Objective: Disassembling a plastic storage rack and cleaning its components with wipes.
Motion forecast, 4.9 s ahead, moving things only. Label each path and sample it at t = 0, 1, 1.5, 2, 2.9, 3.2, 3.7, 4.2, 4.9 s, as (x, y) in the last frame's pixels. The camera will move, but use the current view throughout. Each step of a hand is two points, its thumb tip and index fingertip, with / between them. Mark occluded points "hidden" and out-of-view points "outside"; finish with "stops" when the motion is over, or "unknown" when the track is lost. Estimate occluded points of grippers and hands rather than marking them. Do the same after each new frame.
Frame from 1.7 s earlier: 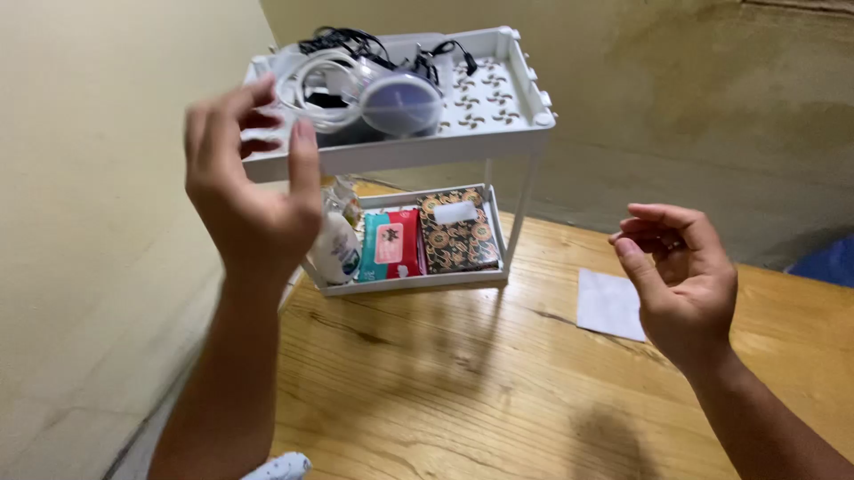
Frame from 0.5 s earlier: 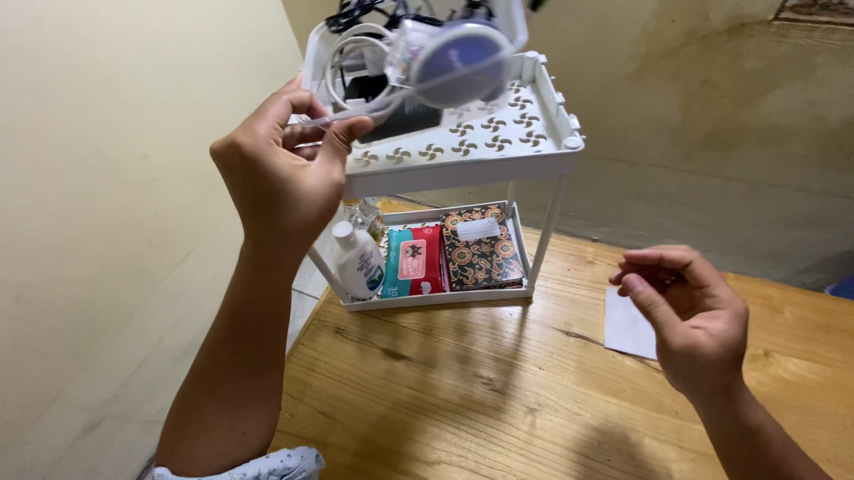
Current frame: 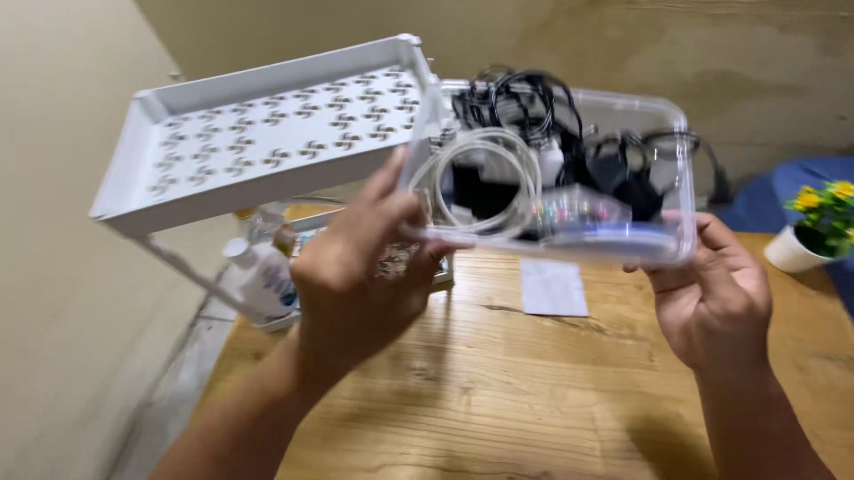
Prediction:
clear plastic container of cables: (550, 171) (639, 354) outside outside hidden hidden hidden hidden (833, 326)
black floral notebook: (398, 259) (398, 259) (398, 259) (398, 259) (398, 259) (398, 259) (394, 235) (396, 231) (440, 341)
left hand: (448, 231)/(418, 203) (559, 377)/(557, 334) (435, 335)/(434, 304) (421, 338)/(427, 311) (393, 305)/(382, 282) (389, 283)/(371, 260) (399, 271)/(368, 245) (394, 260)/(381, 260) (385, 357)/(398, 354)
right hand: (692, 236)/(666, 230) (727, 352)/(714, 350) outside outside (605, 335)/(609, 317) (523, 327)/(521, 313) (519, 337)/(517, 322) (516, 344)/(515, 318) (525, 357)/(511, 360)

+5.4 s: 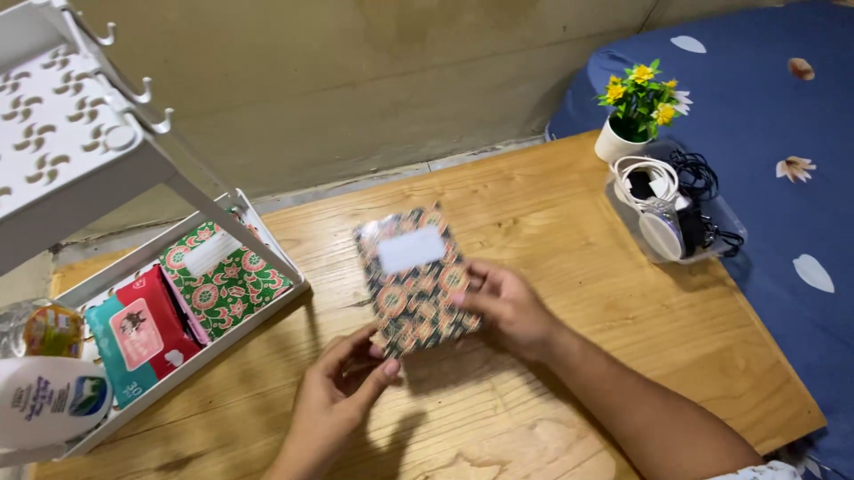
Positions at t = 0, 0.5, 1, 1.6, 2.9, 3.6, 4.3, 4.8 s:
black floral notebook: (418, 280) (532, 189) (529, 192) (555, 179) (560, 191) stops
green floral notebook: (227, 273) (227, 273) (227, 273) (227, 273) (223, 274) (215, 267) (298, 364) (408, 310)
left hand: (391, 367)/(383, 334) (378, 353)/(370, 320) (374, 353)/(366, 317) (351, 352)/(341, 313) (259, 305)/(216, 322) (211, 289)/(175, 286) (290, 424)/(267, 363) (408, 368)/(382, 318)
right hand: (455, 295)/(440, 272) (573, 187)/(565, 183) (558, 202)/(573, 182) (524, 219)/(523, 190) (480, 258)/(472, 234) (484, 262)/(477, 240) (463, 288)/(457, 269) (456, 316)/(446, 283)

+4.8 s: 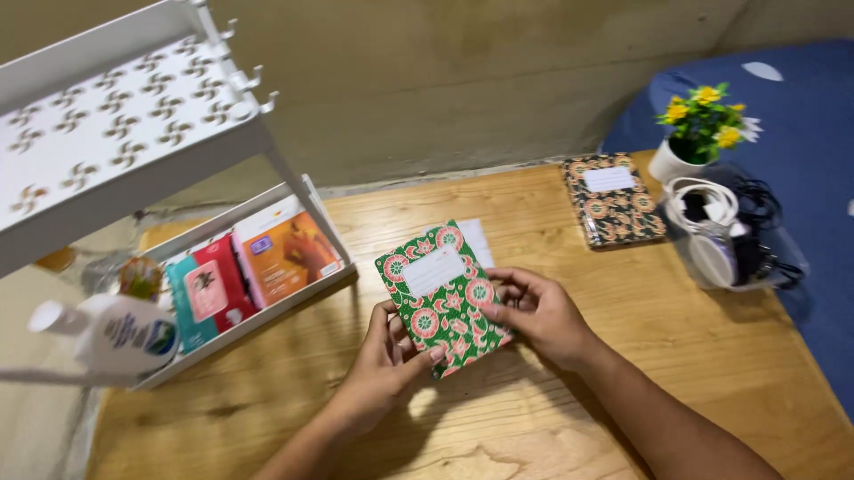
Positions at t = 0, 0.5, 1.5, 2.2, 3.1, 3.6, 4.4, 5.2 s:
green floral notebook: (443, 297) (595, 192) (609, 186) stops
orange and white notepad: (286, 251) (286, 251) (286, 251) (286, 251) (286, 251) (291, 246) (247, 229) (373, 341)
left hand: (437, 352)/(417, 302) (409, 332)/(397, 291) (403, 327)/(397, 295) (400, 329)/(395, 299) (303, 276)/(258, 272) (281, 243)/(244, 225) (231, 217)/(193, 197) (342, 316)/(324, 286)
right hand: (489, 309)/(482, 277) (631, 203)/(638, 183) (564, 230)/(599, 196) (583, 227)/(609, 187) (573, 232)/(601, 207) (557, 236)/(574, 207) (553, 236)/(564, 207) (468, 317)/(456, 292)

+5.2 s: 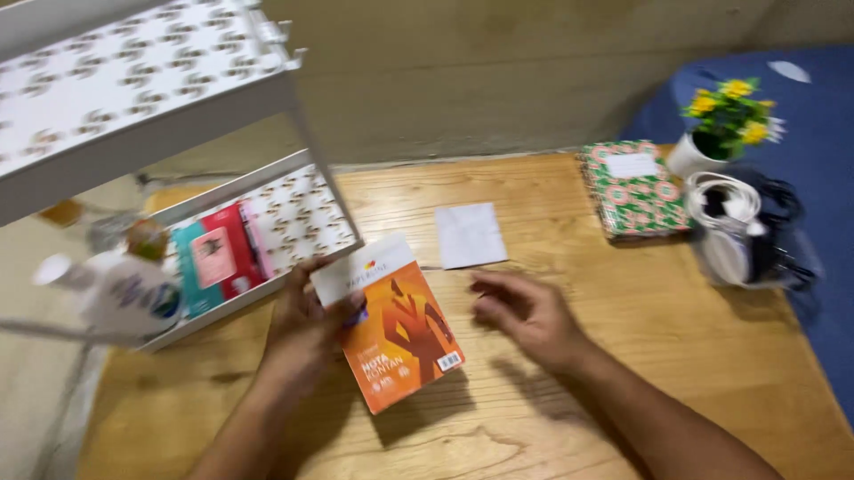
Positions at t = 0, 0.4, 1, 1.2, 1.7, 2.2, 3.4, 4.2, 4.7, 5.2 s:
orange and white notepad: (390, 320) (485, 278) (627, 187) (620, 190) (625, 174) (634, 182) stops
red and teal wipes pack: (215, 259) (215, 259) (215, 259) (215, 259) (215, 259) (215, 259) (216, 242) (217, 227) (376, 331) (570, 215)
left hand: (357, 295)/(339, 264) (399, 311)/(396, 277) (403, 325)/(401, 296) (404, 324)/(405, 298) (400, 320)/(404, 298) (396, 318)/(399, 300) (262, 242)/(212, 229) (242, 222)/(130, 184) (373, 319)/(334, 266) (397, 321)/(372, 262)
right hand: (484, 303)/(473, 277) (529, 262)/(520, 246) (670, 196)/(677, 171) (658, 205)/(657, 189) (581, 218)/(604, 193) (601, 214)/(616, 187) (553, 234)/(557, 215) (553, 239)/(555, 220) (472, 329)/(459, 297) (588, 232)/(601, 191)

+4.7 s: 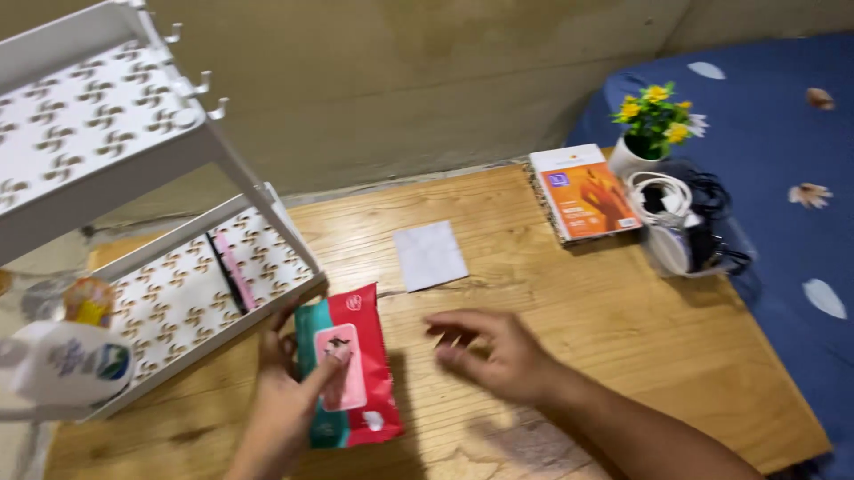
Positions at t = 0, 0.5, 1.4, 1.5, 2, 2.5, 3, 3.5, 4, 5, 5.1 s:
red and teal wipes pack: (344, 368) (523, 231) (580, 178) stops
black pen: (226, 273) (226, 273) (226, 273) (226, 273) (226, 273) (226, 273) (228, 266) (226, 259) (238, 277) (271, 240) (264, 239)
pink pen: (236, 271) (236, 271) (236, 271) (236, 271) (236, 271) (236, 271) (220, 270) (217, 260) (245, 269) (260, 241) (257, 250)
left hand: (343, 355)/(298, 305) (367, 354)/(336, 296) (344, 332)/(327, 297) (341, 330)/(327, 297) (323, 313)/(313, 293) (238, 286)/(220, 279) (256, 282)/(211, 263) (247, 285)/(234, 282) (258, 299)/(248, 294) (281, 267)/(264, 263) (276, 263)/(260, 259)
right hand: (441, 354)/(426, 322) (546, 242)/(553, 202) (597, 194)/(598, 175) (601, 198)/(595, 179) (554, 224)/(558, 202) (565, 219)/(565, 212) (513, 260)/(505, 244) (515, 261)/(506, 244) (509, 266)/(502, 251) stops

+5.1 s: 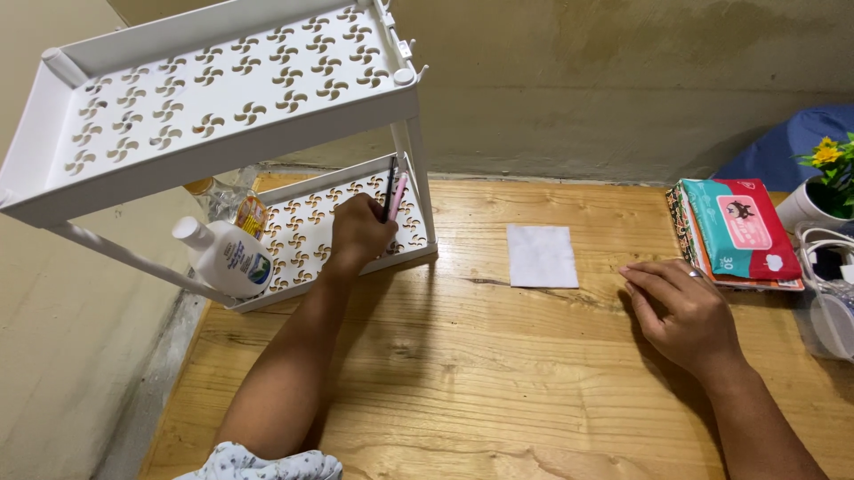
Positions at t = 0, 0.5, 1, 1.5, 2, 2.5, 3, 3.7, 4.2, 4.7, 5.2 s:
black pen: (388, 200) (373, 253) (488, 327) (505, 281) (502, 275) (520, 281) (845, 213) (841, 237) hidden hidden hidden
pink pen: (395, 207) (390, 258) (508, 337) (615, 273) (531, 285) (549, 274) outside outside hidden hidden hidden
left hand: (393, 224)/(380, 217) (383, 278)/(378, 270) (486, 357)/(484, 351) (522, 308)/(517, 301) (511, 303)/(518, 303) (519, 306)/(528, 292) (501, 302)/(512, 286) (500, 301)/(511, 292) (465, 284)/(475, 273) (295, 242)/(268, 214) (225, 253)/(204, 218)
right hand: (629, 289)/(627, 272) (621, 295)/(620, 279) (537, 340)/(525, 321) (618, 282)/(623, 271) (540, 314)/(538, 300) (547, 307)/(547, 286) (852, 242)/outside outside (824, 246)/(830, 240) (698, 270)/(694, 263) (663, 270)/(667, 270)

